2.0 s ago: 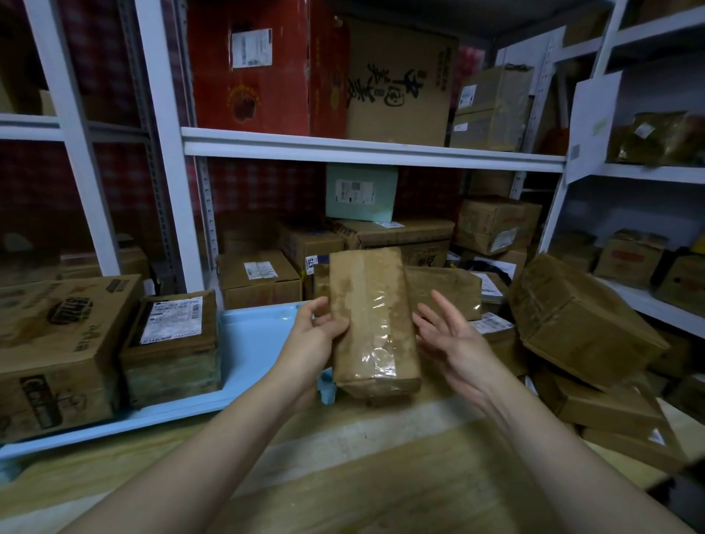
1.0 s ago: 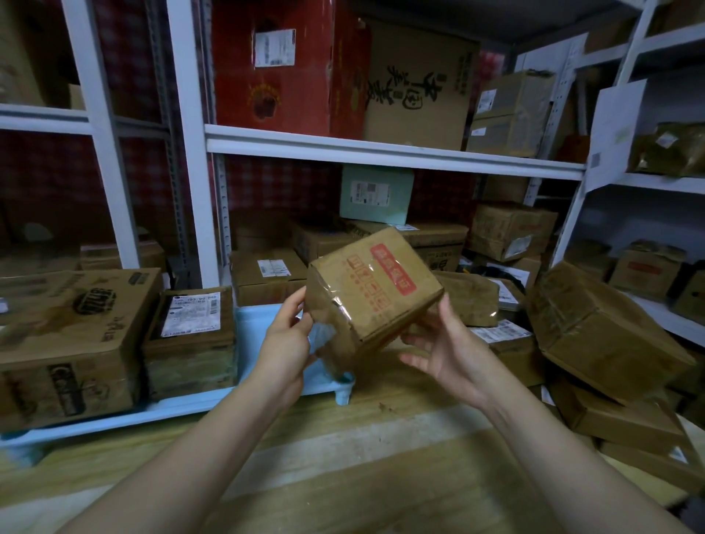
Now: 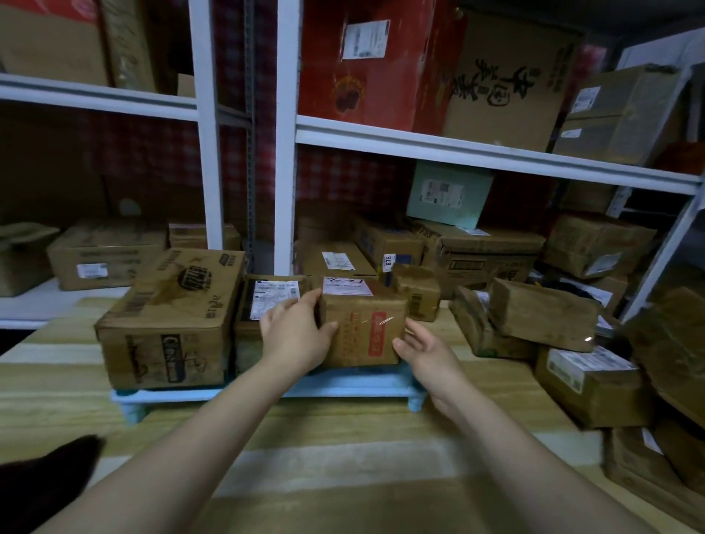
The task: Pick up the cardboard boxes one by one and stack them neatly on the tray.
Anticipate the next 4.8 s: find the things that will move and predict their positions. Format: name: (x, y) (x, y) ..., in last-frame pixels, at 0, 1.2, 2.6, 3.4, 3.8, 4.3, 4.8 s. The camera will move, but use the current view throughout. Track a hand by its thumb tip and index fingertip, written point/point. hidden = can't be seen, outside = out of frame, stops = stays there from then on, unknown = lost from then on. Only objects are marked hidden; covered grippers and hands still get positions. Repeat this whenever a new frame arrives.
large stained brown cardboard box: (674, 347) (674, 347) (674, 347) outside outside (671, 303) (516, 313)
left hand: (335, 314)/(317, 279) (275, 303)/(219, 281) (311, 306)/(289, 275) (646, 388)/(635, 351) outside/(688, 334) (534, 293)/(552, 295) (429, 295)/(451, 312)
right hand: (397, 344)/(400, 318) (357, 339)/(408, 304) (378, 342)/(412, 309) outside outside (695, 367)/(671, 364) (570, 353)/(537, 352)

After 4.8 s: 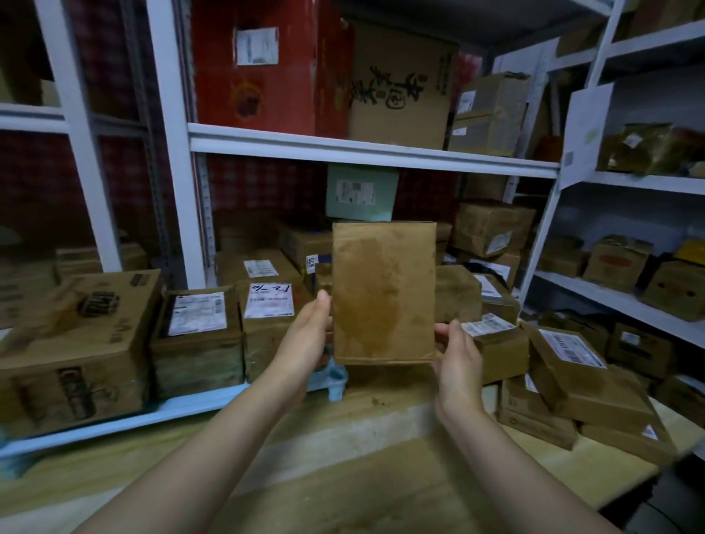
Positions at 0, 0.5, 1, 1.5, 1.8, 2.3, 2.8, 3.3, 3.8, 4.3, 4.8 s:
large stained brown cardboard box: (384, 292) (387, 297) (383, 303) (387, 294) (391, 311) (399, 317) (394, 308) (408, 321) (411, 320) (413, 316) (416, 311)
left hand: (324, 287)/(348, 301) (313, 287)/(340, 303) (314, 275)/(337, 292) (315, 305)/(304, 289) (302, 291)/(314, 308) (310, 292)/(320, 312) (320, 304)/(330, 309) (328, 285)/(340, 296) (341, 285)/(334, 281) (340, 298)/(340, 288) (350, 300)/(351, 288)
right hand: (452, 321)/(427, 325) (439, 318)/(424, 319) (432, 325)/(415, 325) (448, 316)/(440, 310) (457, 310)/(448, 304) (473, 307)/(459, 300) (488, 308)/(459, 299) (489, 315)/(465, 308) (496, 316)/(455, 320) (483, 317)/(449, 317) (477, 321)/(451, 312)

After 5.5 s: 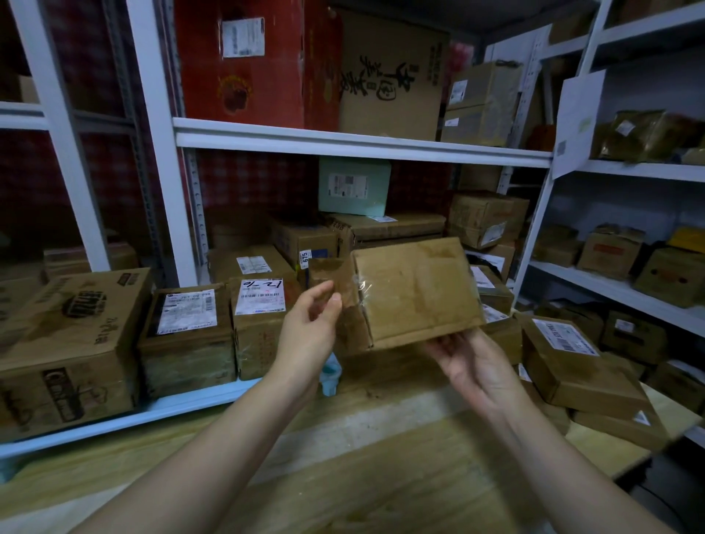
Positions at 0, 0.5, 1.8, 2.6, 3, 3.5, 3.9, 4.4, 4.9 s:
large stained brown cardboard box: (405, 295) (393, 320) (404, 309) (364, 269) (297, 259) (228, 273) (216, 280) (212, 281) (209, 281)
left hand: (335, 290)/(334, 275) (336, 301)/(348, 315) (346, 284)/(357, 266) (332, 279)/(311, 220) (258, 282)/(258, 230) (176, 270)/(153, 215) (159, 280)/(112, 230) (157, 281)/(121, 240) (145, 289)/(152, 247)
right hand: (448, 316)/(441, 304) (450, 309)/(450, 294) (473, 302)/(451, 297) (415, 251)/(370, 256) (348, 274)/(336, 260) (238, 290)/(238, 283) (227, 304)/(236, 288) (233, 348)/(259, 303) (259, 336)/(272, 302)

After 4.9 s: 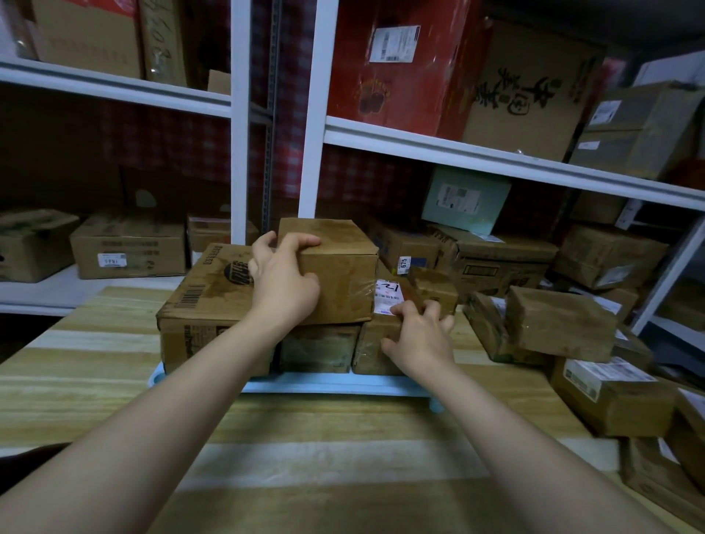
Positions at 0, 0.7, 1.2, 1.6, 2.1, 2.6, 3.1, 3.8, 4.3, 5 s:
large stained brown cardboard box: (326, 271) (327, 272) (326, 270) (295, 269) stops
flat cardboard box with 12V4A label: (687, 427) (687, 427) (687, 427) (687, 427) outside outside (697, 360) (515, 330) (515, 332) (548, 342)
left hand: (306, 274)/(318, 236) (336, 283)/(337, 244) (336, 278)/(337, 241) (455, 312)/(465, 285) (659, 444)/(657, 417) (678, 458)/(665, 431) (659, 367)/(637, 363) (483, 332)/(454, 300) (474, 352)/(471, 312) (495, 354)/(511, 321)
right hand: (382, 337)/(396, 306) (361, 340)/(385, 302) (372, 346)/(391, 297) (467, 343)/(482, 320) outside outside outside (590, 359)/(558, 349) (565, 353)/(549, 344) (589, 366)/(565, 365)

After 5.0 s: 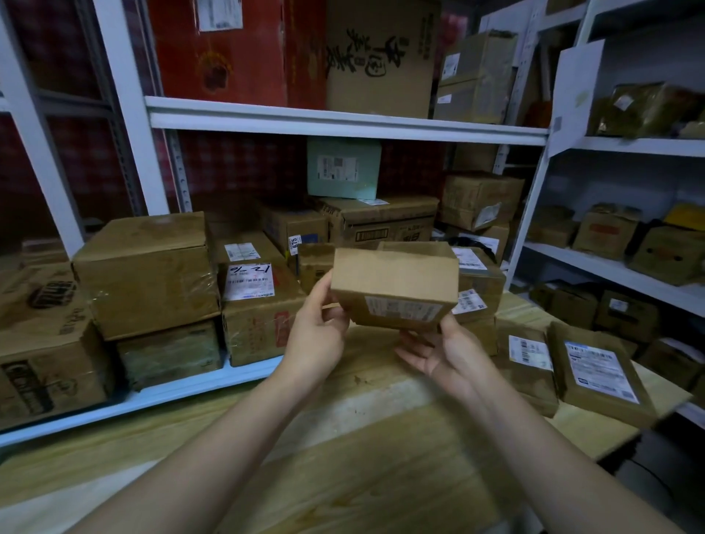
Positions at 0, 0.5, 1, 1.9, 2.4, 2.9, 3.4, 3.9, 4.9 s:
flat cardboard box with 12V4A label: (393, 288) (386, 317) (390, 319) (389, 305) (391, 296) (377, 290) (386, 308) (370, 311) (381, 308)
left hand: (339, 312)/(349, 277) (320, 278)/(341, 296) (351, 317)/(352, 307) (346, 326)/(351, 296) (359, 293)/(371, 288) (362, 305)/(340, 277) (342, 290)/(352, 305) (331, 308)/(344, 295) (350, 312)/(339, 291)
right hand: (430, 301)/(417, 306) (448, 294)/(442, 291) (441, 292)/(422, 294) (398, 295)/(359, 319) (410, 295)/(382, 310) (423, 300)/(404, 307) (440, 297)/(423, 304) (429, 292)/(409, 292) (427, 301)/(420, 290)

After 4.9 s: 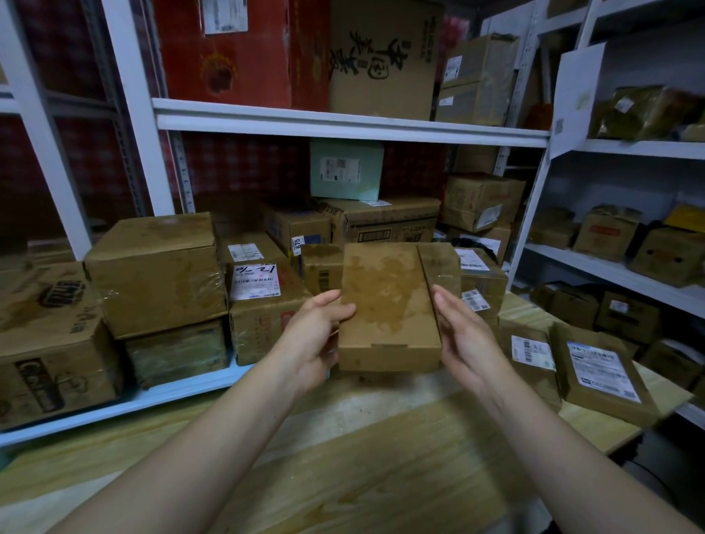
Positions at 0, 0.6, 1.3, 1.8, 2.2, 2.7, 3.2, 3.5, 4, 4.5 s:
flat cardboard box with 12V4A label: (388, 307) (386, 294) (362, 309) (371, 304) (386, 286) (353, 284) (330, 267) (288, 263) (263, 269) (271, 271)
left hand: (356, 311)/(345, 291) (366, 280)/(359, 280) (369, 312)/(359, 304) (339, 313)/(337, 288) (341, 326)/(338, 275) (326, 314)/(319, 276) (285, 283)/(275, 250) (224, 283)/(211, 230) (208, 288)/(203, 233) (259, 300)/(259, 253)
right hand: (432, 301)/(425, 290) (419, 294)/(403, 286) (409, 303)/(395, 292) (413, 308)/(400, 300) (418, 320)/(413, 289) (405, 303)/(399, 286) (376, 287)/(371, 288) (326, 271)/(324, 272) (306, 266)/(301, 263) (330, 282)/(325, 279)

